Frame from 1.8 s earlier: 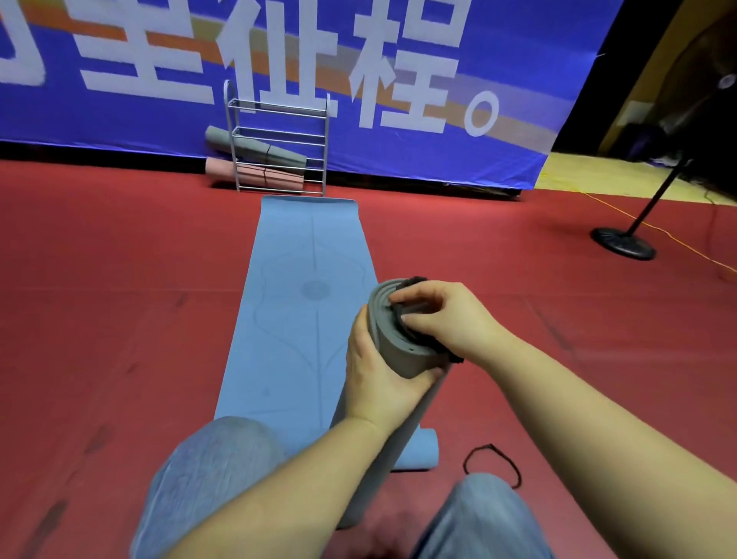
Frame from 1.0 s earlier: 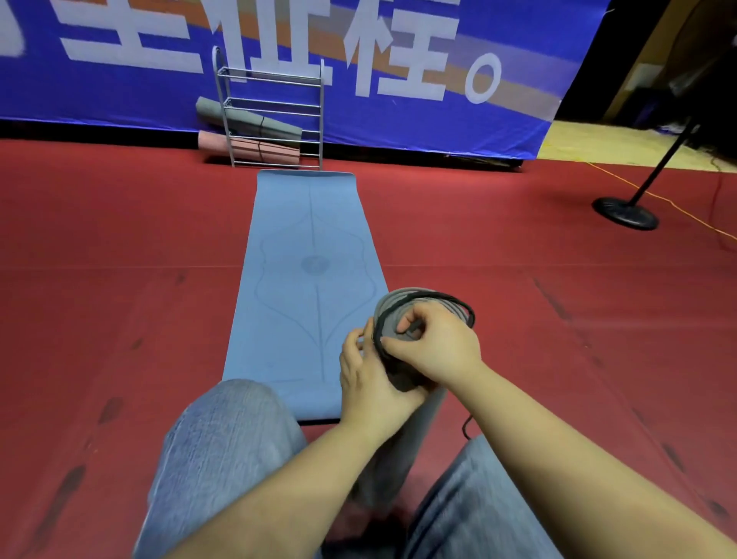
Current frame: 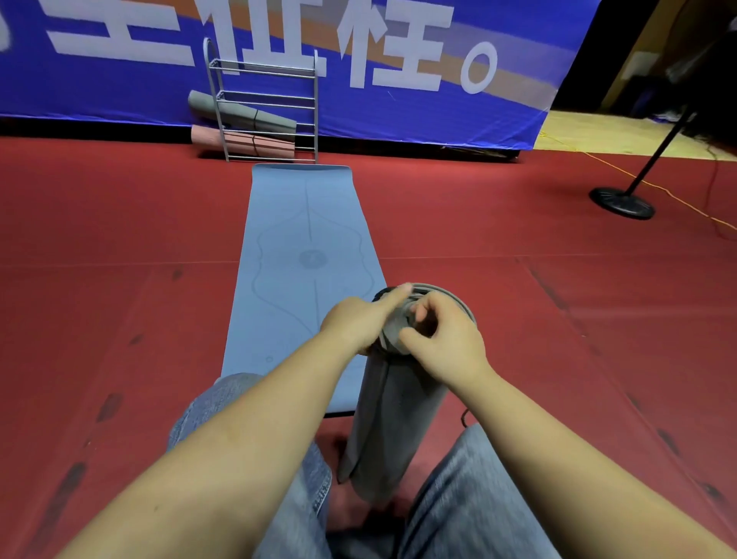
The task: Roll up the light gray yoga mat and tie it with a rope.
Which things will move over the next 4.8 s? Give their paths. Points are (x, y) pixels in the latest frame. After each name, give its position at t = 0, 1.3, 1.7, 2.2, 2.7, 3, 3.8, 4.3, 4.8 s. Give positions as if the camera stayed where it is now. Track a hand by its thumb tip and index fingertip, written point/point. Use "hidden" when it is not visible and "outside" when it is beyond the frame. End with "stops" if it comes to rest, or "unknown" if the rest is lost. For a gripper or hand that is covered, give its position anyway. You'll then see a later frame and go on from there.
light gray rolled yoga mat: (398, 401) (398, 401) (396, 394) (391, 379) (394, 367) (390, 356) (384, 349) (370, 341) (361, 337)
black rope loop: (397, 311) (438, 346) (416, 379) (399, 361) (395, 368) (388, 373) (383, 378) (368, 378) (360, 382)
left hand: (409, 289)/(381, 331) (395, 319)/(358, 317) (389, 304)/(353, 305) (348, 319)/(363, 312) (349, 349)/(350, 341) (344, 360)/(349, 355) (349, 351)/(355, 355) (336, 343)/(344, 341) (325, 363)/(327, 364)
right hand: (400, 328)/(421, 324) (454, 319)/(475, 331) (448, 360)/(453, 374) (438, 345)/(435, 354) (442, 337)/(439, 355) (428, 348)/(427, 365) (414, 350)/(404, 340) (401, 335)/(404, 346) (395, 355)/(393, 357)

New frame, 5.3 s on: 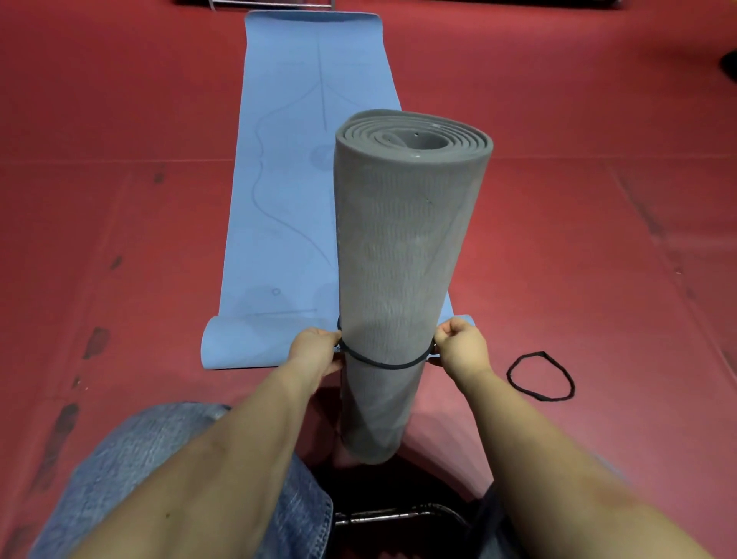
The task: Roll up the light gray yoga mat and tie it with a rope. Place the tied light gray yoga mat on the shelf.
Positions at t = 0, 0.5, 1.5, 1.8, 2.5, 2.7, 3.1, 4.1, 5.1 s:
light gray rolled yoga mat: (396, 288) (413, 302) (315, 260) (337, 291) (331, 315) (336, 322) (339, 320) hidden hidden
black rope loop: (386, 364) (399, 385) (376, 253) (365, 288) (373, 311) (373, 315) (375, 314) hidden hidden
left hand: (343, 338)/(335, 340) (375, 372)/(372, 314) (417, 249)/(377, 213) (384, 298)/(367, 253) (356, 339)/(361, 282) (336, 350)/(335, 285) (318, 348)/(318, 286) unknown
right hand: (442, 335)/(443, 339) (412, 362)/(424, 297) (436, 246)/(394, 261) (407, 281)/(378, 295) (376, 297)/(386, 305) (379, 343)/(377, 278) (392, 340)/(391, 287) unknown

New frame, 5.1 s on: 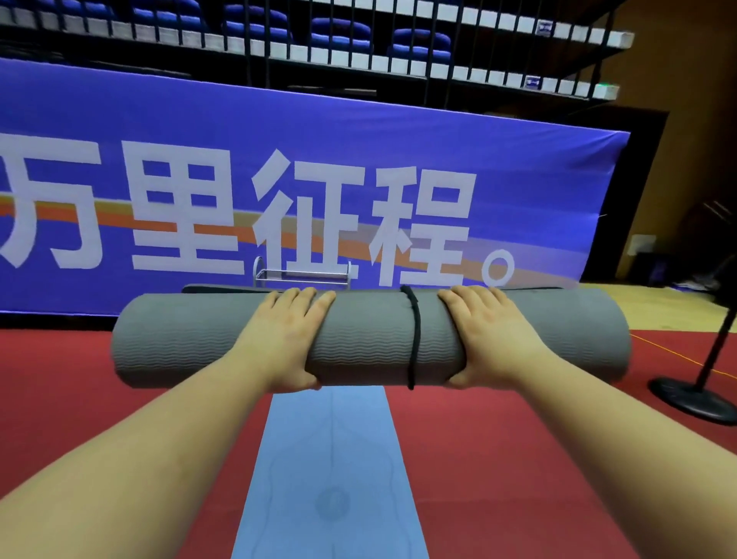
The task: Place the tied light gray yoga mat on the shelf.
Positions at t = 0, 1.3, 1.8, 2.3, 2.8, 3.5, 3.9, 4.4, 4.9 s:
light gray rolled yoga mat: (371, 337) (158, 118) (169, 139) (181, 146) (188, 156) (203, 190) (196, 218) (190, 258) (194, 272)
black rope loop: (416, 337) (181, 116) (185, 138) (195, 145) (199, 157) (215, 191) (209, 218) (204, 258) (209, 273)
left hand: (326, 375)/(332, 283) (104, 144)/(129, 76) (132, 159)/(144, 110) (157, 160)/(161, 125) (171, 167)/(177, 141) (191, 198)/(196, 180) (185, 224)/(192, 209) (183, 264)/(189, 249) (188, 280)/(194, 263)
right hand: (438, 377)/(434, 288) (193, 158)/(230, 100) (198, 168)/(218, 127) (207, 165)/(214, 135) (203, 169)/(211, 147) (218, 198)/(224, 183) (211, 226)/(219, 212) (207, 266)/(214, 252) (212, 282)/(217, 265)

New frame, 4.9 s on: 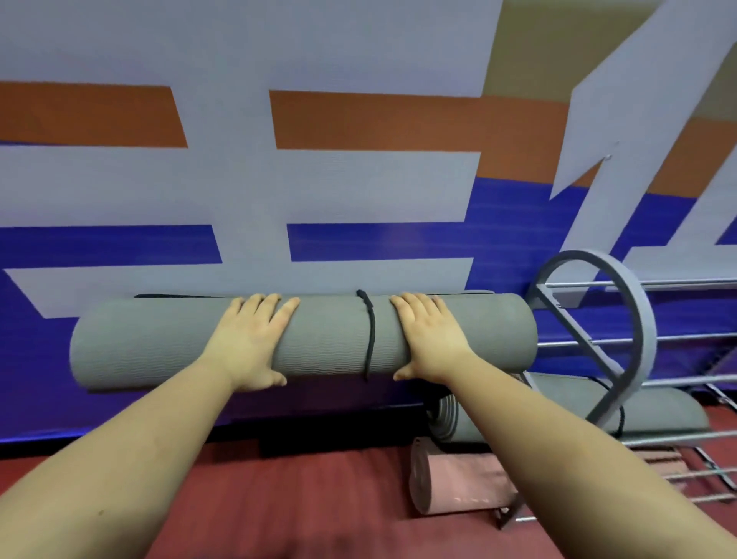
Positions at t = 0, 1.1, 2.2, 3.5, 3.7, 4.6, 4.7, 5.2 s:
light gray rolled yoga mat: (309, 337) (328, 348) (392, 344) (513, 358) (517, 356) (555, 350) (562, 350) (593, 358)
black rope loop: (372, 334) (389, 349) (459, 348) (600, 342) (602, 342) (634, 358) (640, 358) (668, 367)
left hand: (293, 378)/(295, 290) (301, 427)/(302, 331) (393, 395)/(395, 308) (477, 356)/(431, 296) (413, 336)/(360, 310) (472, 299)/(420, 293) (477, 301)/(427, 299) (509, 306)/(463, 320)
right hand: (391, 374)/(392, 290) (423, 396)/(423, 311) (488, 398)/(488, 313) (541, 386)/(547, 320) (541, 386)/(545, 319) (533, 394)/(539, 302) (532, 394)/(539, 301) (536, 385)/(543, 307)

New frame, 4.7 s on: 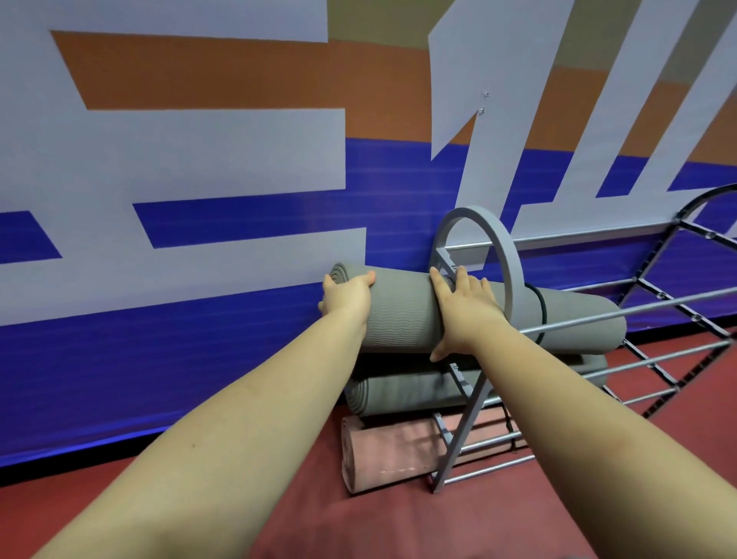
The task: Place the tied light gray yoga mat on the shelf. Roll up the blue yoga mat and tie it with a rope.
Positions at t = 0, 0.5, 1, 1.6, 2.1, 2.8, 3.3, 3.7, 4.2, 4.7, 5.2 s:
light gray rolled yoga mat: (478, 313) (507, 317) (506, 318) (538, 328) stops
black rope loop: (541, 312) (566, 317) (567, 314) (567, 319) stops
left hand: (370, 271)/(326, 275) (407, 274)/(368, 293) (410, 285)/(367, 297) outside unknown
right hand: (428, 359)/(433, 265) (433, 349)/(438, 271) (429, 346)/(438, 268) outside unknown

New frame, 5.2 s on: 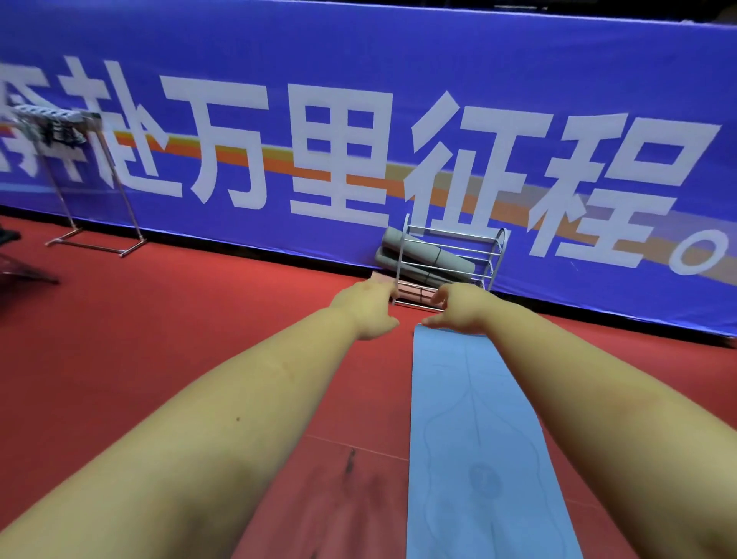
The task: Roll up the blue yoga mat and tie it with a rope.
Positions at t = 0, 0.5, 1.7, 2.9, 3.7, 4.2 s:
blue yoga mat: (484, 473) (484, 473) (484, 473) (484, 473) (484, 473) outside
left hand: (398, 317)/(397, 292) (376, 408)/(377, 364) (572, 443)/(566, 391) outside/(527, 554) outside outside
right hand: (419, 322)/(434, 299) (427, 428)/(444, 390) (646, 474)/(648, 426) outside/(577, 557) outside outside

